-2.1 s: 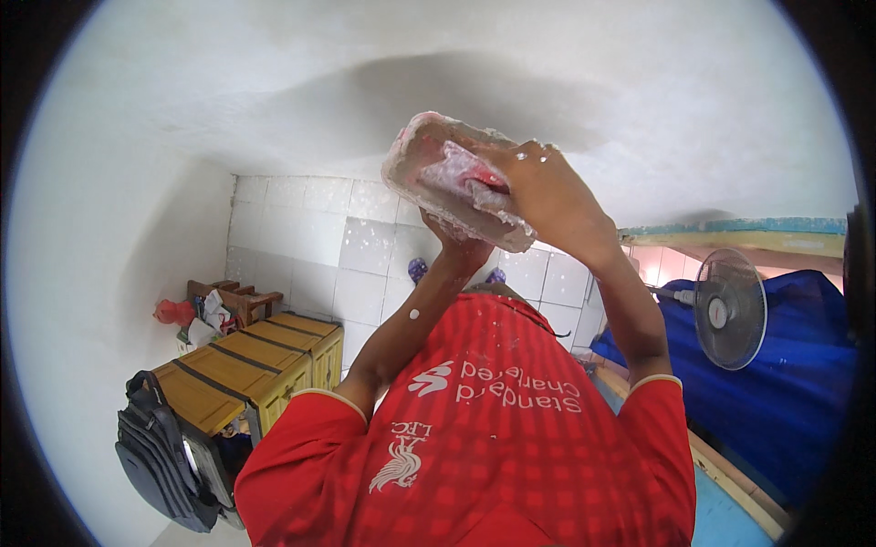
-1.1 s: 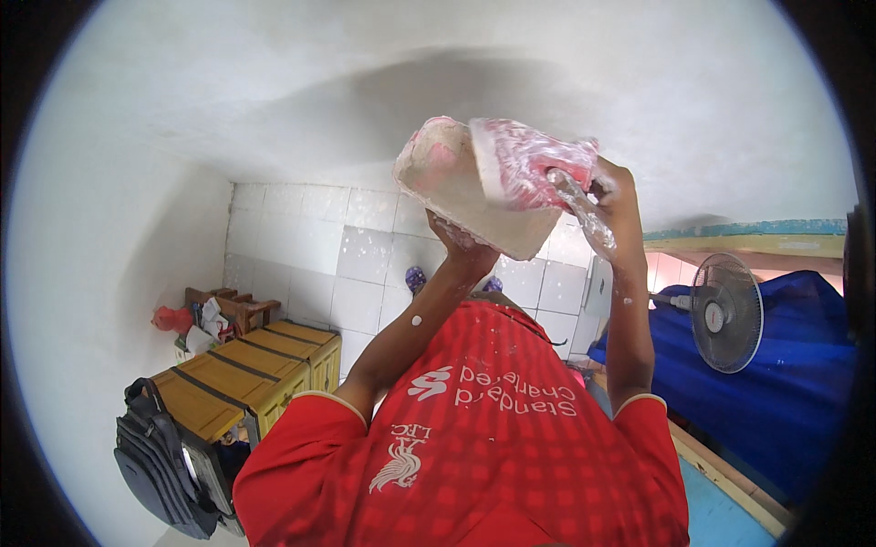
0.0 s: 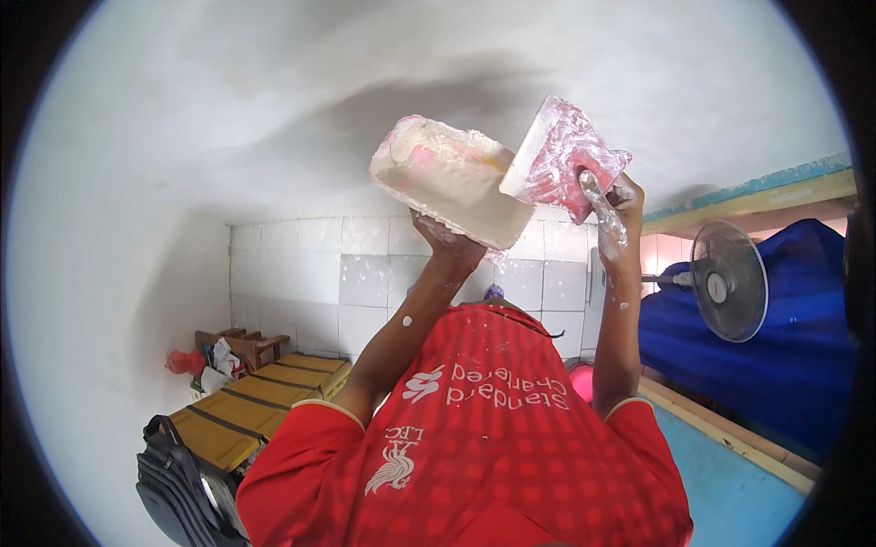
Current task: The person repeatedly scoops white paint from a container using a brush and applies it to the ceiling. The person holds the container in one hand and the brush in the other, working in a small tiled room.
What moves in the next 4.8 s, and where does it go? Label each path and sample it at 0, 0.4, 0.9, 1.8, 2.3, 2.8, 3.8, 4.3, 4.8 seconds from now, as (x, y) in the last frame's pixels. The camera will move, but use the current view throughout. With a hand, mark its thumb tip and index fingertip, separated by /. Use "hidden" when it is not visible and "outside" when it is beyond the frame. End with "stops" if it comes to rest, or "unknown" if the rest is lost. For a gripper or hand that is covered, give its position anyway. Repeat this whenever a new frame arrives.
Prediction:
rectangular plastic paint tub: (453, 181) (454, 178) (444, 188) (427, 194) (403, 193) (347, 196) (336, 207) (344, 200) (345, 197)
paint-smeared red scraper: (561, 159) (587, 164) (556, 166) (591, 130) (504, 121) (474, 103) (320, 209) (329, 179) (337, 177)
left hand: (482, 206)/(458, 169) (472, 199)/(454, 166) (497, 211)/(454, 169) (428, 197)/(427, 168) (384, 206)/(397, 176) (376, 200)/(345, 183) (404, 242)/(325, 201) (395, 204)/(339, 189) (393, 202)/(338, 188)
right hand: (576, 178)/(574, 162) (600, 185)/(594, 169) (563, 170)/(560, 165) (589, 141)/(586, 133) (489, 131)/(499, 124) (501, 117)/(502, 104) (350, 208)/(319, 182) (356, 180)/(325, 162) (361, 180)/(335, 162)

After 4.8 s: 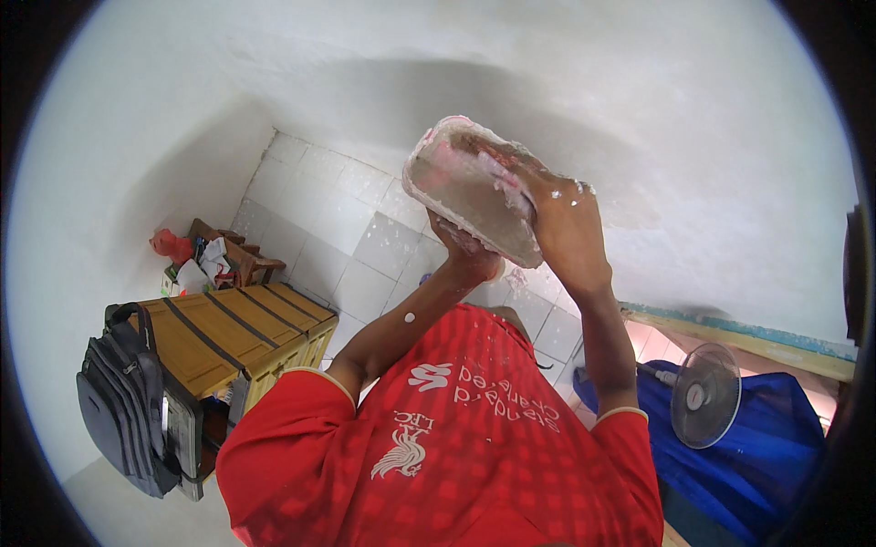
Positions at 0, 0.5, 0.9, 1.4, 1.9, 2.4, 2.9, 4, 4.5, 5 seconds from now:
rectangular plastic paint tub: (476, 191) (480, 193) (483, 194) (488, 200) (498, 204) (506, 203) (507, 202) (510, 209) stops
paint-smeared red scraper: (502, 178) (503, 183) (519, 177) (535, 196) (549, 202) (561, 209) (547, 213) (523, 207) (510, 210) (524, 206)
left hand: (520, 223)/(473, 179) (521, 228)/(475, 182) (504, 231)/(461, 176) (514, 240)/(465, 182) (525, 253)/(471, 183) (536, 232)/(500, 176) (465, 204)/(503, 169) (502, 223)/(507, 183) (529, 248)/(508, 197) (461, 229)/(508, 193)
right hand: (525, 196)/(508, 163) (534, 207)/(525, 177) (543, 200)/(540, 169) (550, 232)/(547, 202) (555, 222)/(565, 201) (568, 223)/(573, 211) (558, 235)/(564, 219) (540, 229)/(549, 210) (537, 225)/(547, 205) (545, 235)/(541, 201)

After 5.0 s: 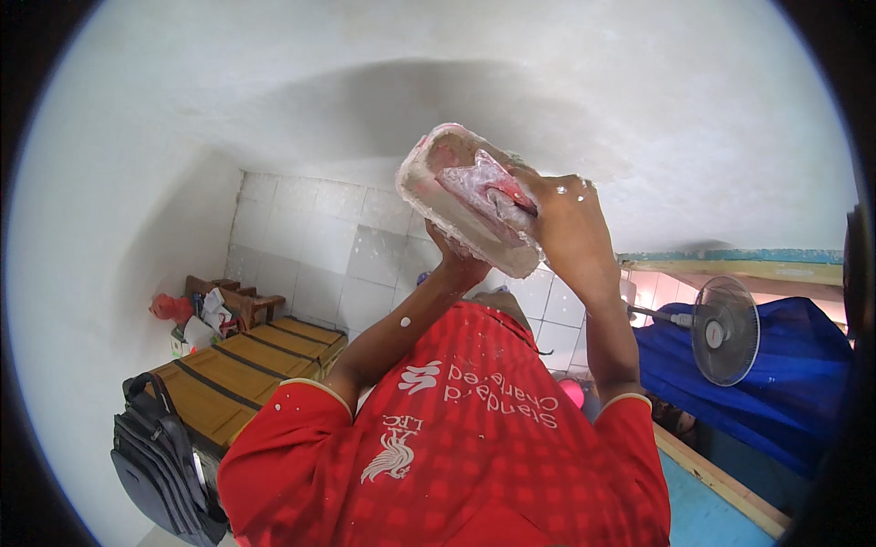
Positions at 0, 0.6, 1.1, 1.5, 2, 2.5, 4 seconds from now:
paint-smeared red scraper: (486, 189) (478, 202) (486, 197) (481, 198) (499, 181) (525, 192) (561, 216)
left hand: (431, 227)/(471, 179) (501, 227)/(468, 184) (443, 222)/(475, 180) (485, 226)/(476, 187) (435, 219)/(461, 177) (434, 209)/(459, 175) (458, 211)/(461, 180)
right hand: (515, 213)/(503, 179) (504, 219)/(493, 185) (509, 213)/(508, 178) (504, 211)/(503, 176) (518, 185)/(524, 172) (541, 218)/(546, 198) (569, 237)/(568, 221)

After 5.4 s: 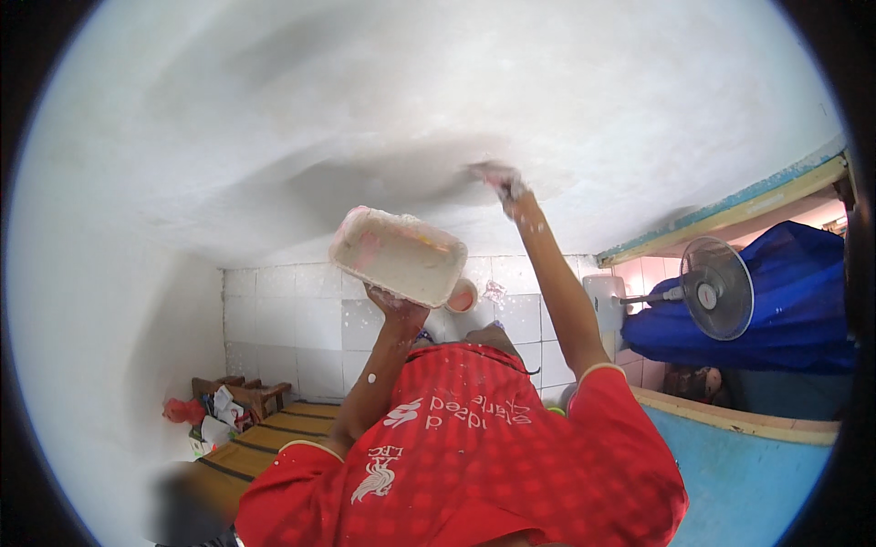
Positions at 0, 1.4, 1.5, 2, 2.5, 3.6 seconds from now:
rectangular plastic paint tub: (398, 256) (384, 275) (382, 277) (396, 274) (399, 270) (410, 260)
paint-smeared red scraper: (493, 175) (476, 147) (494, 150) (395, 277) (400, 284) (403, 266)
left hand: (392, 263)/(386, 233) (403, 286)/(376, 260) (404, 286)/(379, 251) (387, 301)/(400, 257) (393, 300)/(398, 255) (427, 264)/(388, 248)
right hand: (495, 183)/(493, 179) (481, 148)/(475, 146) (494, 177)/(496, 162) (426, 283)/(401, 257) (434, 283)/(408, 253) (447, 269)/(423, 240)

